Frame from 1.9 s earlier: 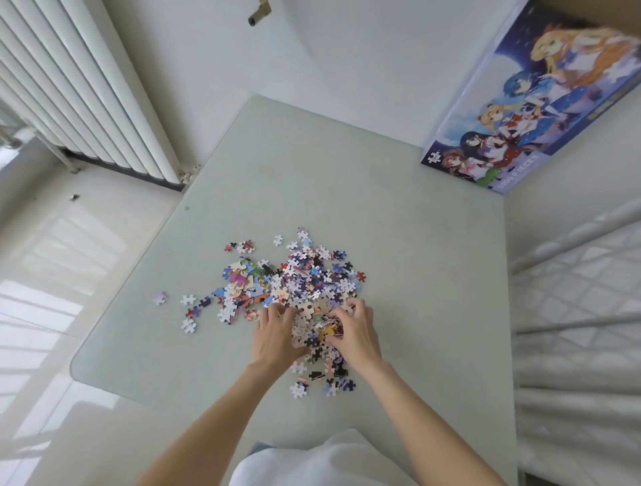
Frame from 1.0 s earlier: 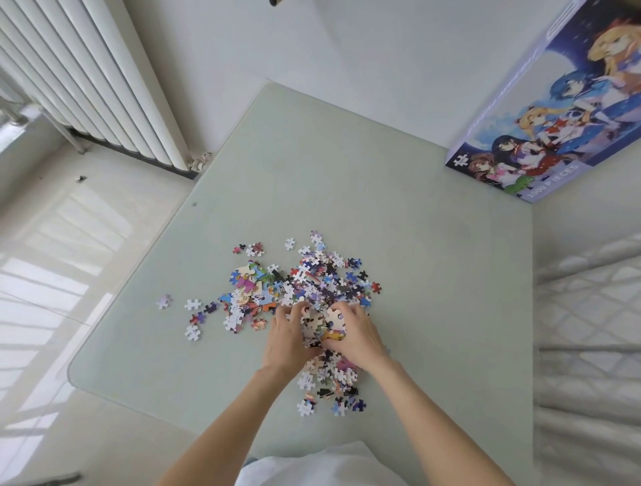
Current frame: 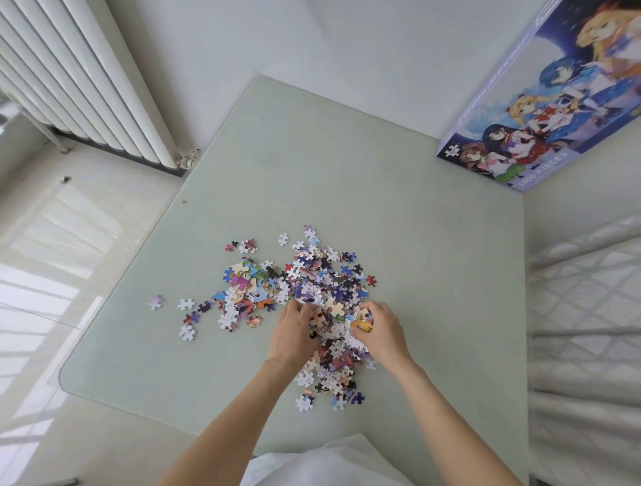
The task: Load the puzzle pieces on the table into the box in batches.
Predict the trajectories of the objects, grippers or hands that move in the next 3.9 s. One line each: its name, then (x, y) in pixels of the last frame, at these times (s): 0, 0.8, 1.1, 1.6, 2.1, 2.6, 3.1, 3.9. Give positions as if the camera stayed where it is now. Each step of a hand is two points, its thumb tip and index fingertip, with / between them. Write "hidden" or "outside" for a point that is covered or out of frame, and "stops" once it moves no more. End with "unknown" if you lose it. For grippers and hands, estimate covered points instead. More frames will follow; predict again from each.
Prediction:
handful of puzzle pieces: (312, 323) (301, 326) (293, 324) (290, 322) (400, 230) outside outside hidden
handful of puzzle pieces: (362, 320) (360, 324) (365, 338) (383, 332) (491, 263) outside outside outside
left hand: (315, 334)/(316, 301) (310, 331)/(307, 313) (304, 334)/(299, 311) (300, 326)/(295, 319) (413, 238)/(411, 231) outside outside outside
right hand: (350, 325)/(357, 306) (354, 329)/(351, 303) (361, 340)/(361, 322) (372, 333)/(380, 318) (478, 266)/(482, 247) outside outside outside

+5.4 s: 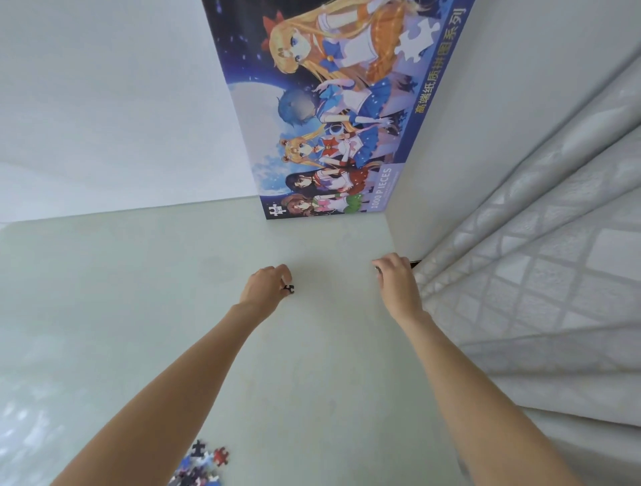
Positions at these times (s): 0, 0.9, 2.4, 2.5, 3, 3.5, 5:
dark puzzle piece: (288, 289) (282, 339) hidden hidden hidden hidden hidden
dark greenish puzzle piece: (379, 267) (345, 360) hidden hidden hidden hidden hidden
pile of puzzle pieces: (198, 469) (198, 469) outside outside outside stops
left hand: (287, 287)/(286, 280) (283, 339)/(279, 328) outside outside outside outside outside
right hand: (388, 277)/(376, 269) (350, 364)/(349, 353) outside outside outside outside outside

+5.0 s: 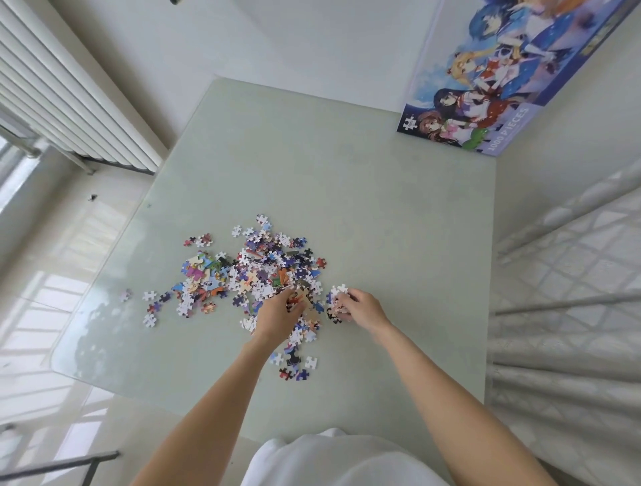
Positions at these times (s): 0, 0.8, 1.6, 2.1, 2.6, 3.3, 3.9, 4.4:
handful of puzzle pieces: (297, 301) (310, 265) outside outside hidden hidden hidden hidden
handful of puzzle pieces: (339, 303) (366, 268) outside outside hidden hidden hidden hidden
left hand: (303, 300)/(294, 294) (315, 266)/(309, 262) outside outside outside (339, 178)/(347, 171) (252, 387)/(249, 336) (239, 321)/(231, 295)
right hand: (335, 296)/(340, 308) (359, 268)/(365, 269) outside outside outside (402, 191)/(389, 168) (315, 328)/(322, 298) (282, 347)/(279, 315)

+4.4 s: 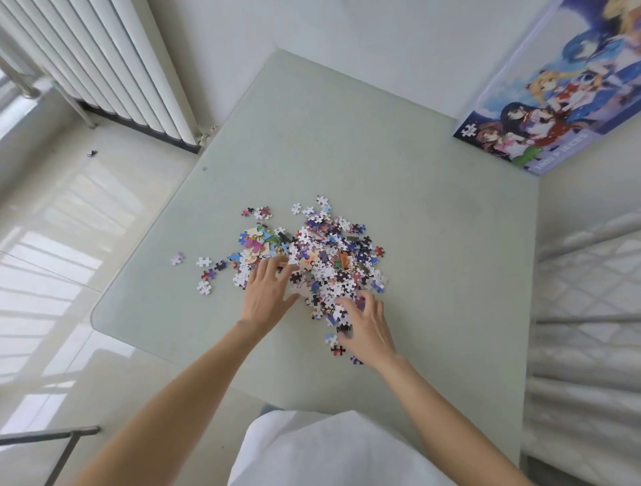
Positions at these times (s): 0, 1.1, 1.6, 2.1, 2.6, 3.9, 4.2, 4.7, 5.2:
handful of puzzle pieces: hidden (306, 256) (311, 252) (310, 252) (301, 255) (303, 268) (302, 265) (377, 204) outside
handful of puzzle pieces: hidden (340, 254) (334, 250) (335, 250) (345, 259) (344, 273) (358, 262) (457, 212) outside
left hand: (299, 299)/(293, 271) (316, 263)/(304, 235) (320, 259)/(310, 235) (318, 257)/(314, 243) (308, 256)/(307, 243) (314, 270)/(311, 257) (314, 266)/(310, 253) (389, 212)/(382, 195) outside
right hand: (339, 330)/(338, 297) (331, 263)/(334, 247) (327, 263)/(333, 238) (320, 254)/(334, 239) (335, 260)/(339, 255) (342, 278)/(339, 262) (355, 264)/(354, 250) (449, 218)/(448, 201) outside

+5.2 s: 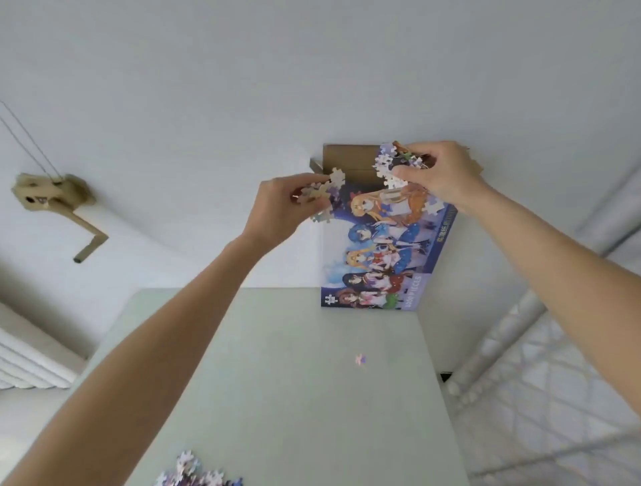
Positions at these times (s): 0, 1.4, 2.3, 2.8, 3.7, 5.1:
handful of puzzle pieces: (399, 164) (390, 177) hidden hidden hidden hidden
pile of puzzle pieces: (195, 473) (195, 473) (195, 473) (195, 473) outside outside
left hand: (325, 205)/(325, 185) (362, 184)/(364, 184) (354, 183)/(356, 177) (314, 358)/(316, 343) outside outside
right hand: (394, 171)/(395, 152) (374, 179)/(376, 178) (390, 181)/(379, 175) (381, 367)/(378, 355) outside outside

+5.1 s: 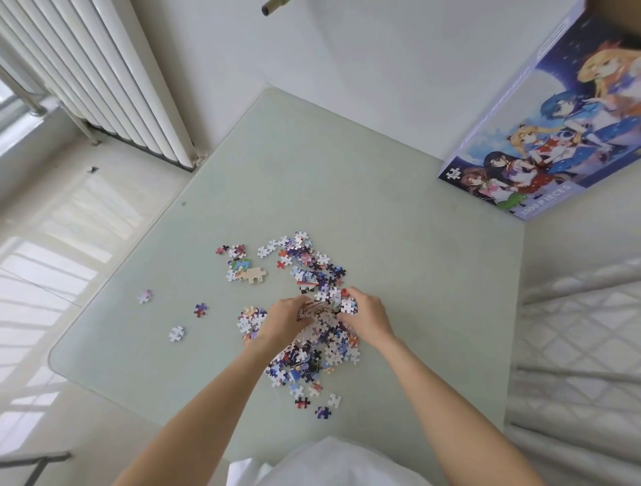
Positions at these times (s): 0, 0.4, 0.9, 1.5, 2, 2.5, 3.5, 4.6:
handful of puzzle pieces: (311, 310) (294, 302) (326, 277) (606, 56) outside hidden hidden hidden
handful of puzzle pieces: (347, 304) (351, 302) (384, 292) outside outside hidden hidden hidden
white puzzle piece: hidden hidden hidden hidden hidden (546, 212) (500, 231) hidden
pile of puzzle pieces: (311, 341) (311, 341) (311, 341) (311, 341) (311, 341) (311, 341) (311, 341) (296, 333)
left hand: (311, 317)/(307, 304) (302, 305)/(297, 296) (339, 280)/(328, 278) (625, 57)/(608, 62) outside outside/(635, 21) (396, 247)/(402, 240) (279, 293)/(276, 271)
right hand: (336, 314)/(341, 289) (344, 312)/(344, 295) (367, 295)/(372, 283) outside outside outside (468, 247)/(488, 237) (301, 307)/(302, 285)

